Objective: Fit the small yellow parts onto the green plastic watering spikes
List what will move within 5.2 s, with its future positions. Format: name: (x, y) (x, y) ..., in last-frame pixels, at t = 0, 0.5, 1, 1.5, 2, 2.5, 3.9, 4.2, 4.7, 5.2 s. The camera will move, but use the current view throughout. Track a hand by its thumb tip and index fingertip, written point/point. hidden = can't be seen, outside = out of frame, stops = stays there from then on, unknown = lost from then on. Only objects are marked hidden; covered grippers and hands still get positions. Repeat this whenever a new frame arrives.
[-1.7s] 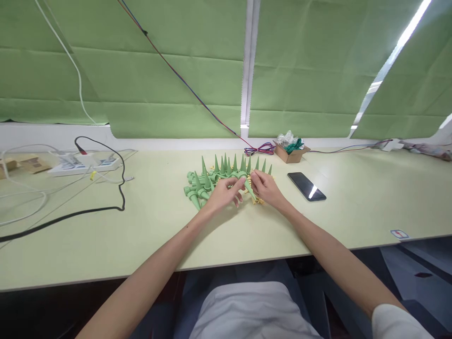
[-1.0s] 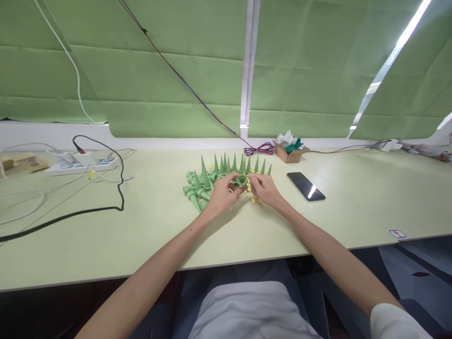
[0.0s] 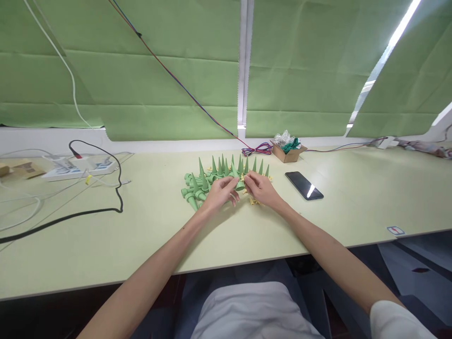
green plastic watering spike: (239, 182) (240, 179) (242, 174) (242, 180) (244, 190) (241, 182) (239, 181) (239, 180) (242, 175) (242, 181)

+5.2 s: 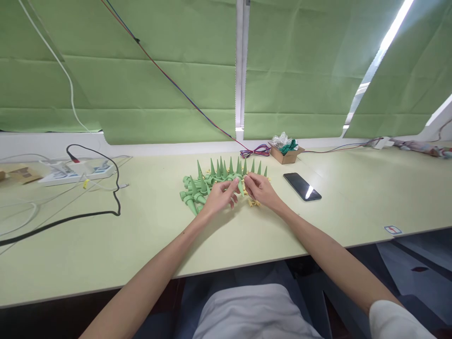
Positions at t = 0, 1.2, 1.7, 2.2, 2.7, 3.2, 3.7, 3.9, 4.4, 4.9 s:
green plastic watering spike: (240, 184) (236, 180) (235, 186) (240, 185) (242, 182) (240, 178) (241, 191) (241, 193) (239, 180) (237, 185)
left hand: (241, 180)/(240, 193) (241, 181)/(236, 188) (237, 177)/(238, 187) (242, 186)/(242, 184) (243, 190)/(244, 186) (241, 181)/(235, 182) (242, 182)/(239, 194) (245, 187)/(237, 194) (246, 188)/(240, 183) (237, 177)/(238, 191)

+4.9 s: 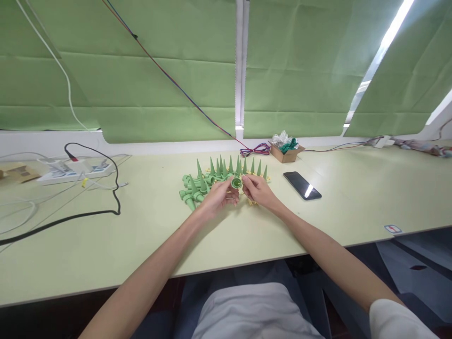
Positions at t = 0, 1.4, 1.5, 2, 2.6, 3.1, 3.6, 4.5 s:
green plastic watering spike: (237, 184) (238, 184) (239, 184) (242, 186) (246, 189) (244, 186) (240, 184) (238, 186)
left hand: (236, 176)/(238, 190) (243, 189)/(236, 194) (243, 189)/(237, 192) (242, 194)/(248, 189) (244, 195)/(250, 192) (245, 193)/(245, 190) (244, 189)/(242, 187) (241, 186)/(234, 184)

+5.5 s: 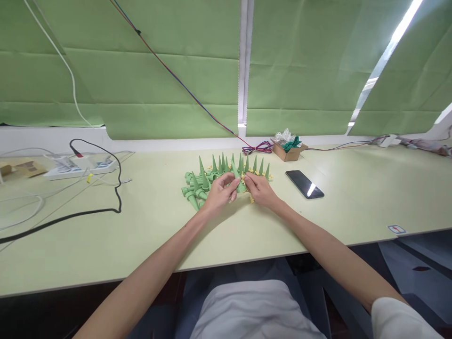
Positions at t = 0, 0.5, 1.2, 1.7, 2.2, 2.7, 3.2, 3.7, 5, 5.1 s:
small yellow part: (243, 178) (247, 181) (245, 180) (241, 180) (239, 183) (240, 185) stops
left hand: (243, 178)/(238, 183) (247, 188)/(243, 184) (247, 182)/(241, 183) (243, 180)/(239, 184) (242, 178)/(240, 185) (242, 177)/(243, 184) (243, 178)/(241, 188) (241, 175)/(240, 189) stops
right hand: (244, 177)/(251, 187) (244, 176)/(254, 190) (245, 175)/(253, 190) (242, 179)/(251, 189) (237, 185)/(250, 192) (234, 189)/(251, 194) (234, 191)/(250, 197) (233, 192)/(251, 196) (231, 195)/(248, 196) (231, 194)/(247, 196)

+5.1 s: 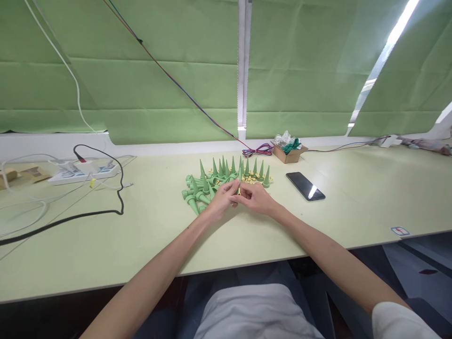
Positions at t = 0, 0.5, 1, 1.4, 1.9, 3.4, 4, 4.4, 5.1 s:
small yellow part: hidden hidden hidden hidden hidden hidden (255, 195) (251, 181) (248, 180)
left hand: (241, 179)/(242, 194) (238, 175)/(237, 192) (239, 175)/(239, 191) (243, 181)/(236, 192) (245, 187)/(235, 196) (238, 179)/(234, 182) (238, 179)/(235, 182) (237, 179)/(234, 185) (237, 181)/(242, 183)
right hand: (231, 197)/(248, 198) (231, 197)/(249, 198) (232, 196)/(249, 198) (242, 182)/(253, 192) (250, 184)/(250, 188) (257, 209)/(266, 204) (255, 199)/(264, 199) (254, 184)/(252, 187) (251, 183)/(248, 182)

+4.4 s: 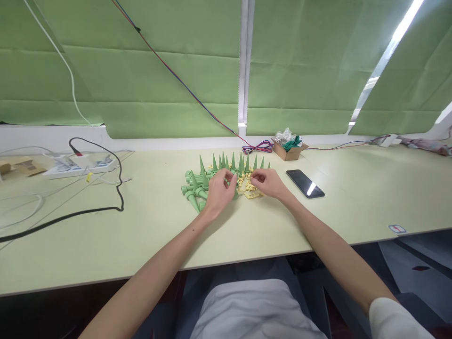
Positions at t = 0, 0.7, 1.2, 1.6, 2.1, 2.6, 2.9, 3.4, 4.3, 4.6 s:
left hand: (238, 176)/(234, 181) (237, 177)/(242, 180) (235, 177)/(241, 180) (234, 176)/(241, 179) (235, 178)/(240, 172) (235, 178)/(240, 173) (237, 177)/(238, 168) (241, 179)/(242, 184) (235, 173)/(234, 171) (239, 184)/(236, 190)
right hand: (254, 181)/(252, 184) (251, 180)/(248, 179) (249, 180)/(247, 181) (248, 179)/(246, 180) (247, 180)/(244, 181) (246, 180)/(244, 182) (247, 178)/(244, 180) (247, 175)/(244, 179) (244, 176)/(246, 183) (245, 176)/(247, 183)

